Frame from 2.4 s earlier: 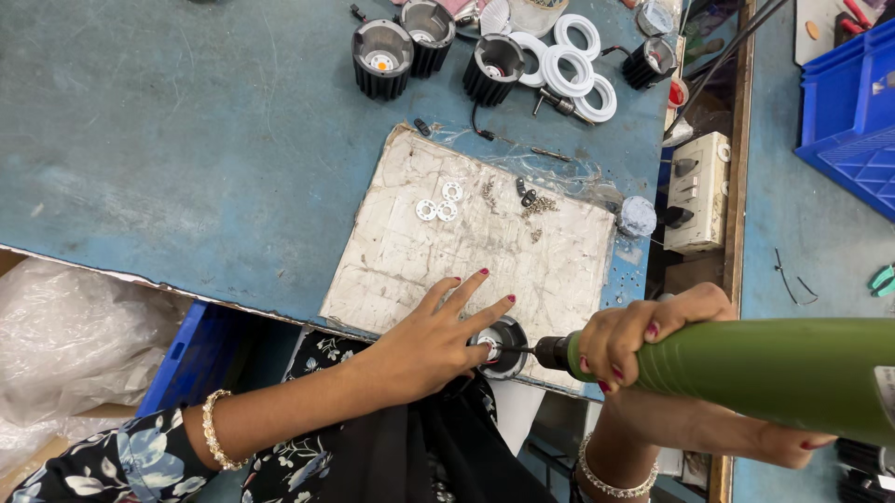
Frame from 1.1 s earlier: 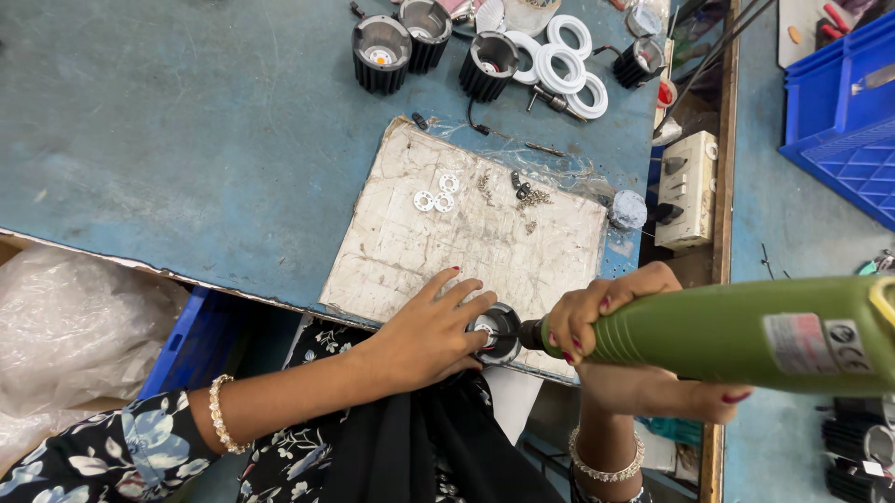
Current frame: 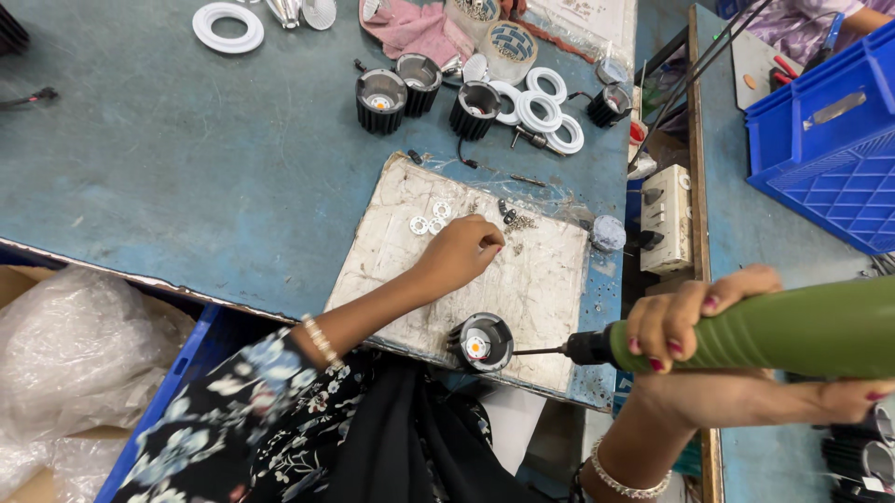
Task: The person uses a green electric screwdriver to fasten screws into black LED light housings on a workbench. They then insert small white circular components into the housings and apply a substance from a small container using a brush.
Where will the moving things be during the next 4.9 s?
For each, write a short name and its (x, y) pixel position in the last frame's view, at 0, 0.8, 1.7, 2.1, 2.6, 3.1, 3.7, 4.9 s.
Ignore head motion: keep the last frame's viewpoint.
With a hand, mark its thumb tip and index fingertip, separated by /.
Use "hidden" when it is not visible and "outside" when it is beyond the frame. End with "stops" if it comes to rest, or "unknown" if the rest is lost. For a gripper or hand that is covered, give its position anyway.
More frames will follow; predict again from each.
green electric screwdriver: (741, 335) (762, 339) (754, 349) (749, 344) (743, 346) (739, 341) (734, 339) (707, 348)
black finned LED housing: (481, 342) (481, 342) (481, 342) (481, 342) (481, 342) (481, 342) (475, 345) (457, 331)
left hand: (499, 248)/(498, 246) (515, 233)/(510, 230) (496, 356)/(511, 320) (500, 357)/(512, 319) (499, 363)/(508, 319) (499, 364)/(511, 324) (493, 386)/(490, 295) (454, 368)/(457, 323)
right hand: (869, 416)/(710, 342) (859, 404)/(694, 340) (876, 436)/(751, 327) outside/(725, 328) (851, 431)/(724, 326) (848, 416)/(718, 320) (848, 411)/(717, 319) (862, 447)/(709, 326)

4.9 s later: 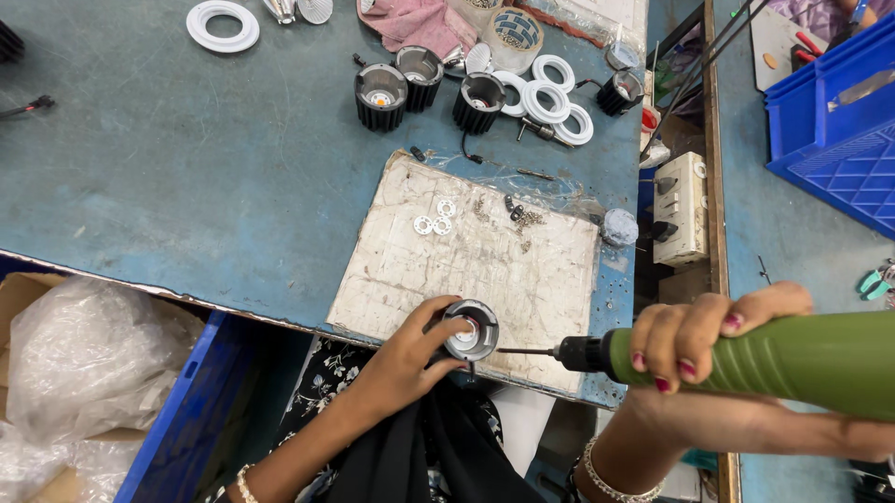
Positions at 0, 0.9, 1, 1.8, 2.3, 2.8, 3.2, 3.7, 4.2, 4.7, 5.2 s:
green electric screwdriver: (734, 359) (663, 304) (657, 300) (634, 285) (631, 285) (623, 281) (623, 277) (612, 298) (627, 267) (595, 248) (597, 268)
left hand: (464, 369)/(467, 323) (460, 367)/(464, 332) (461, 367)/(463, 333) (460, 367)/(464, 333) (462, 365)/(464, 333) (462, 367)/(466, 335) (462, 368)/(466, 334) (467, 368)/(467, 332) (471, 367)/(461, 297) (474, 362)/(455, 291) (475, 362)/(457, 290)
right hand: outside/(738, 336) (733, 382)/(619, 301) (728, 379)/(614, 300) (706, 358)/(599, 290) (683, 369)/(585, 285) (681, 360)/(573, 284) (684, 359)/(583, 279) (653, 394)/(565, 296) (718, 345)/(607, 263) (674, 322)/(578, 256) (643, 294)/(570, 302)

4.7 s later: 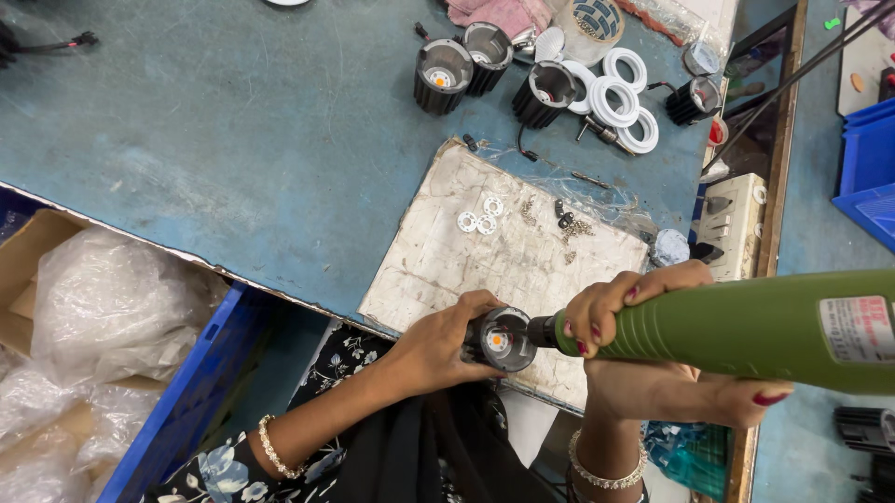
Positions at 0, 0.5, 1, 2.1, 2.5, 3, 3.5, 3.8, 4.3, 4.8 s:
green electric screwdriver: (713, 328) (706, 346) (735, 344) outside stops
black finned LED housing: (501, 340) (499, 339) (502, 340) (513, 373) (519, 342) (520, 339) (503, 346) (506, 343) (502, 333) (501, 335)
left hand: (502, 375)/(492, 299) (504, 376)/(494, 299) (504, 378)/(491, 299) (531, 374)/(493, 316) (524, 329)/(498, 312) (532, 381)/(531, 286) (505, 380)/(521, 287) (516, 382)/(518, 296) (500, 367)/(508, 290) (493, 366)/(521, 310)
right hand: (779, 414)/(646, 295) (726, 359)/(632, 346) (690, 340)/(605, 337) (529, 409)/(545, 362) (551, 346)/(546, 335) (539, 355)/(541, 330) (529, 346)/(531, 333) (534, 341)/(534, 328) (524, 363)/(529, 352) (520, 367)/(529, 363)

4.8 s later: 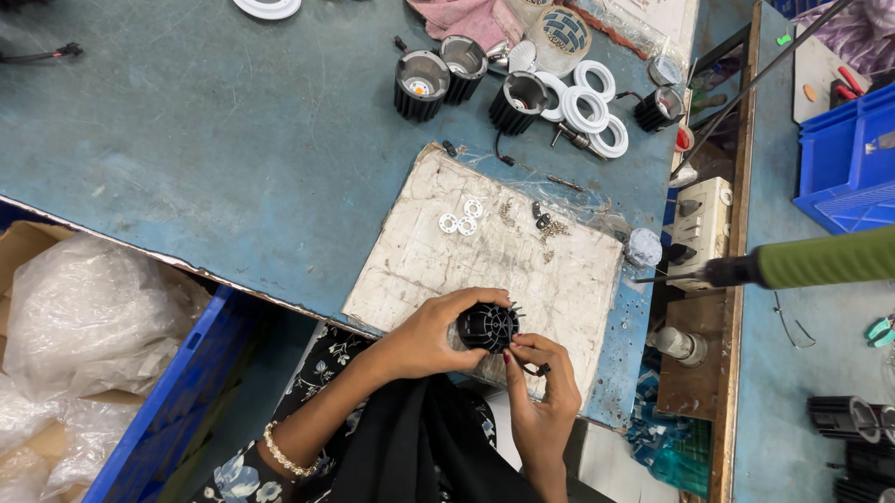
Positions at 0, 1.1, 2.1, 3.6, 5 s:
left hand: (481, 356)/(506, 301) (500, 361)/(508, 323) (497, 368)/(509, 332) (499, 363)/(509, 330) (502, 342)/(509, 323)
right hand: (507, 356)/(516, 352) (496, 373)/(504, 360) (531, 349)/(536, 319) (543, 213)/(543, 194) (512, 346)/(512, 331)

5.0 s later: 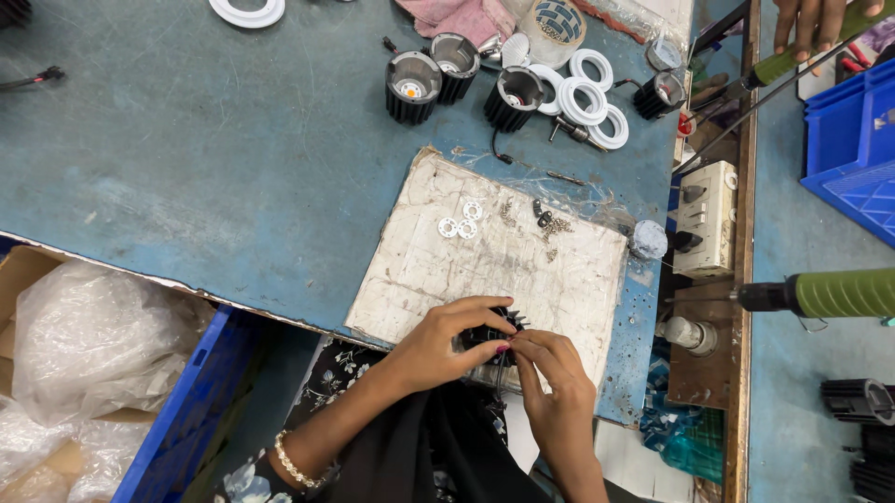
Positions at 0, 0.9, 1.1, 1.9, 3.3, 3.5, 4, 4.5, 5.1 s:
green electric screwdriver: (818, 293) (818, 293) (818, 293) (818, 293) outside outside outside (870, 285) (870, 285)
right hand: (514, 356)/(514, 340) (560, 256)/(558, 245) (543, 247)/(548, 243) (644, 301)/(638, 288) (615, 264)/(610, 258) (621, 265)/(622, 261) (646, 269)/(653, 266) (662, 362)/(658, 355) (508, 408)/(501, 415)

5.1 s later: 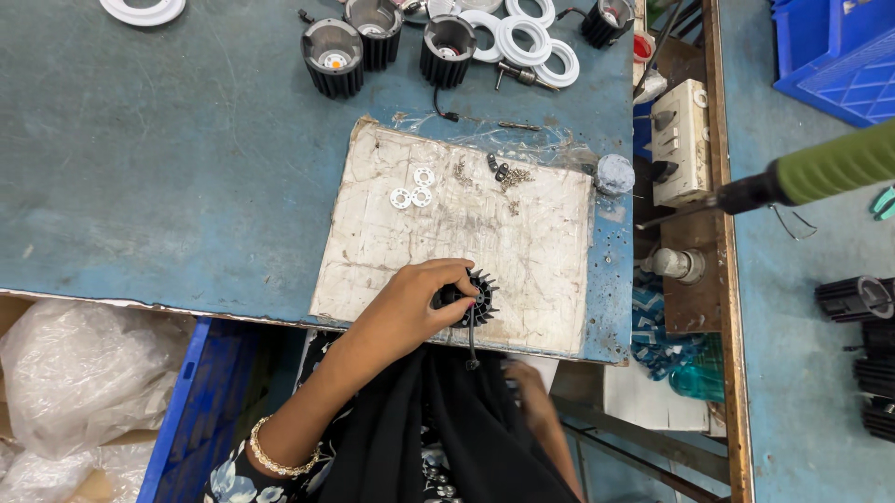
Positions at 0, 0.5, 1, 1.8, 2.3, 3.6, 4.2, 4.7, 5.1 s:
green electric screwdriver: (804, 176) (804, 176) (804, 176) (749, 261) (695, 272) (687, 250) (679, 240) (683, 234) (689, 239)
right hand: (506, 364)/(500, 372) (615, 412)/(617, 403) (872, 256)/(867, 213) outside/(782, 213) (872, 356)/(666, 254) (855, 323)/(659, 260) (848, 302)/(648, 254) (860, 300)/(659, 246) (878, 296)/(674, 247)

